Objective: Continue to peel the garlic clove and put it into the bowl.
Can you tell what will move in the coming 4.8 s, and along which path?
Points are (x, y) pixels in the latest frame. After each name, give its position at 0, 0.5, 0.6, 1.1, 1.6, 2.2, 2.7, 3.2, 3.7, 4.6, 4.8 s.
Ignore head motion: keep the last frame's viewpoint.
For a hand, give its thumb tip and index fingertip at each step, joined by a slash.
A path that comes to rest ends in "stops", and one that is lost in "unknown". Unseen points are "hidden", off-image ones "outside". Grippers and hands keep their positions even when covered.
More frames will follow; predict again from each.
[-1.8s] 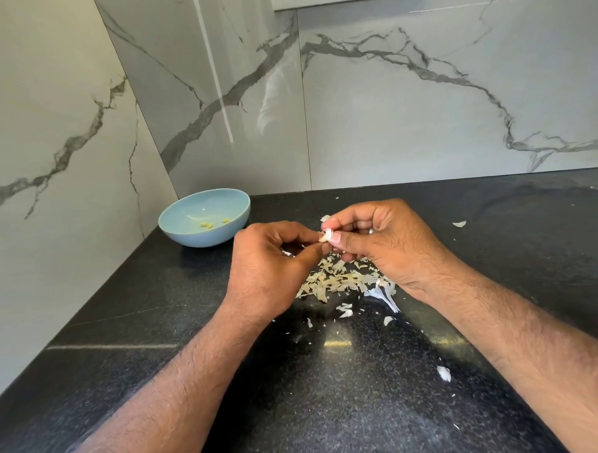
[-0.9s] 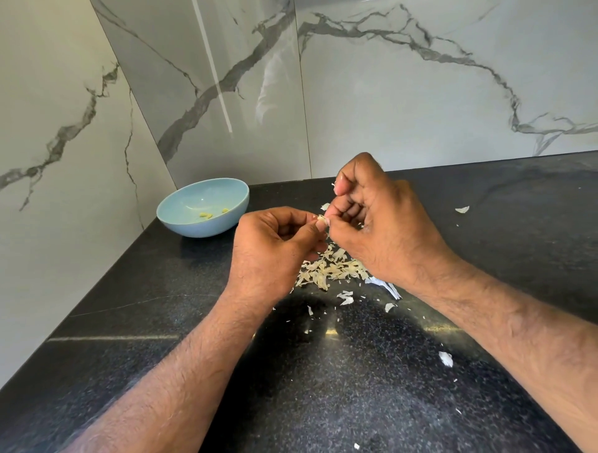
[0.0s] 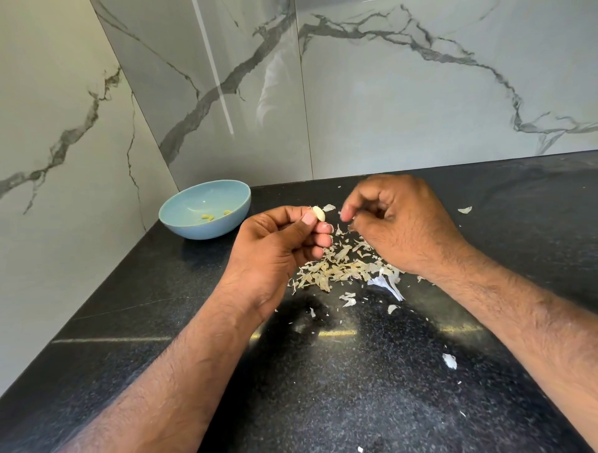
garlic clove: (319, 214) (321, 219) (320, 219) (321, 222) (338, 214) (355, 216) (368, 218) (362, 222) (359, 225) hidden hidden
left hand: (311, 220)/(320, 222) (310, 220)/(317, 228) (311, 219)/(316, 229) (315, 222)/(316, 232) (301, 223)/(286, 254) (307, 230)/(294, 241) (309, 231)/(296, 243) (315, 236)/(302, 247) (309, 245)/(280, 257) (269, 208)/(272, 221) (243, 212)/(242, 229)
right hand: (357, 215)/(346, 213) (328, 221)/(324, 223) (328, 221)/(323, 225) (333, 221)/(322, 216) (347, 218)/(331, 210) (358, 217)/(346, 232) (363, 207)/(355, 222) (350, 208)/(357, 224) (344, 224)/(343, 236) (331, 236)/(334, 246) (309, 238)/(298, 238)

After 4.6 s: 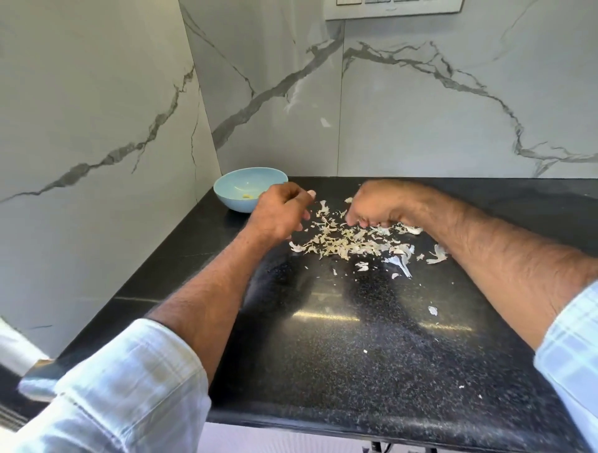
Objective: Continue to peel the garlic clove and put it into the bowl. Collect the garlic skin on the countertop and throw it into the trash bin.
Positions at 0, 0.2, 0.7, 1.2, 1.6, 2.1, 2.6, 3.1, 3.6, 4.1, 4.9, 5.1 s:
pile of garlic skins: (355, 243) (355, 243) (355, 243) (355, 243) (355, 243) (355, 243) (355, 243) (355, 243) (355, 243) (355, 243) (355, 243) (413, 227)
left hand: (310, 191)/(311, 202) (289, 192)/(286, 205) (262, 178)/(267, 197) (306, 191)/(303, 207) (310, 213)/(303, 212) (236, 191)/(235, 203) (243, 195)/(242, 200) (280, 205)/(277, 212) (333, 208)/(321, 208) (325, 198)/(321, 197) (348, 194)/(323, 192) (369, 182)/(355, 194)
right hand: (354, 219)/(355, 227) (336, 219)/(328, 218) (302, 216)/(302, 213) (376, 199)/(377, 198) (367, 196)/(372, 192) (288, 185)/(286, 182) (266, 171)/(259, 175) (337, 216)/(340, 221) (386, 216)/(388, 225) (379, 216)/(374, 214) (435, 206)/(451, 209) (400, 209)/(397, 207)

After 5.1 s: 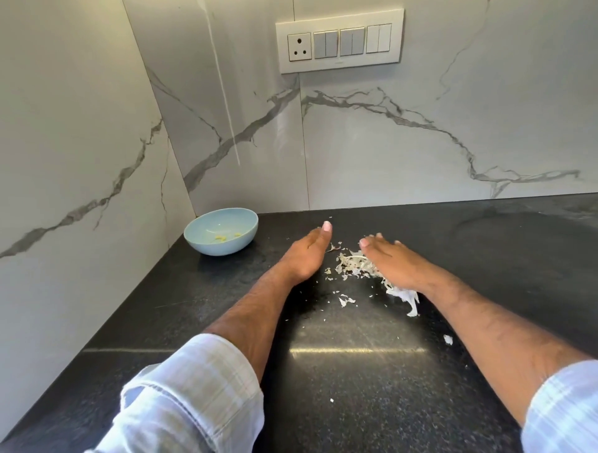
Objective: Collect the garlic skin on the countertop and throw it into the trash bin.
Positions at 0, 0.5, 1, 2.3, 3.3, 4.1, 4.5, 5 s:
pile of garlic skins: (366, 267) (366, 270) (355, 271) (361, 290) (358, 281) (337, 271) (317, 269) (326, 260)
left hand: (331, 220)/(323, 229) (247, 208)/(272, 234) (261, 212)/(281, 235) (251, 236)/(251, 248) (302, 251)/(301, 249) (253, 209)/(282, 222) (255, 211)/(281, 226) (279, 219)/(300, 241)
right hand: (364, 243)/(364, 238) (337, 233)/(334, 233) (303, 238)/(304, 232) (288, 274)/(276, 261) (349, 268)/(347, 251) (312, 303)/(334, 239) (303, 276)/(313, 269) (326, 267)/(341, 276)

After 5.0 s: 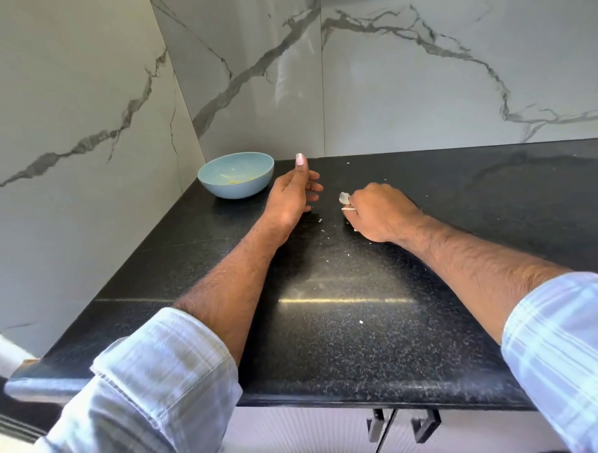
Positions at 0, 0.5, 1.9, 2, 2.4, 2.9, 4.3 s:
pile of garlic skins: (347, 201) (459, 207) outside outside outside stops
left hand: (300, 153)/(321, 180) (396, 137)/(421, 166) unknown
right hand: (347, 207)/(362, 215) (453, 180)/(472, 186) outside outside outside outside outside

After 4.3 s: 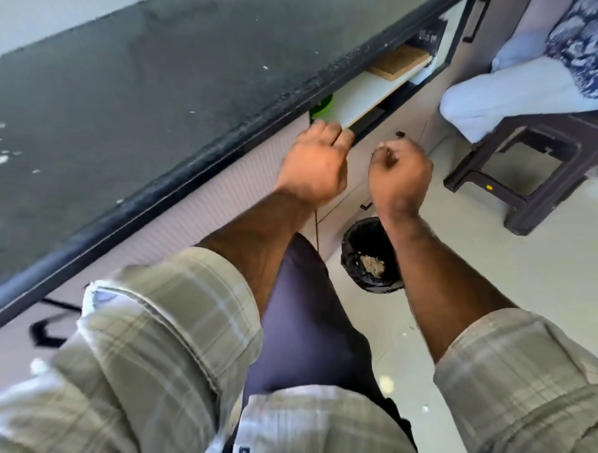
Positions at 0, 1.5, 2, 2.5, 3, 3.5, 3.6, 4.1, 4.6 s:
left hand: (336, 157)/(337, 145) outside outside outside outside outside outside outside outside
right hand: (385, 146)/(383, 149) outside outside outside outside outside outside outside/(4, 95) outside

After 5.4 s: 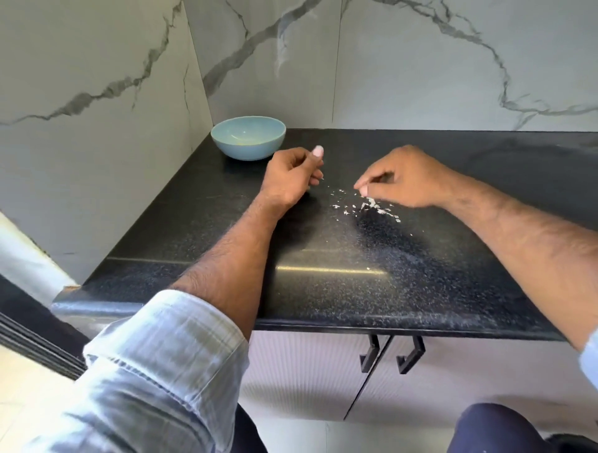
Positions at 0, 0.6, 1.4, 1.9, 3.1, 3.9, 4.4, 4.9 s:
small garlic skin scraps: (371, 206) (371, 206) (371, 206) (371, 206) (352, 193) hidden hidden (447, 220)
left hand: (320, 148)/(318, 170) (336, 178)/(321, 174) (330, 130)/(347, 177) (296, 128)/(313, 172) (313, 124)/(329, 166) (283, 124)/(311, 153) (305, 130)/(324, 166) (391, 143)/(399, 183)
right hand: (365, 191)/(357, 191) (378, 182)/(377, 178) (436, 230)/(424, 238) (417, 225)/(399, 229) (368, 217)/(352, 209) (335, 195)/(319, 191) (385, 204)/(359, 206) (455, 219)/(443, 213)

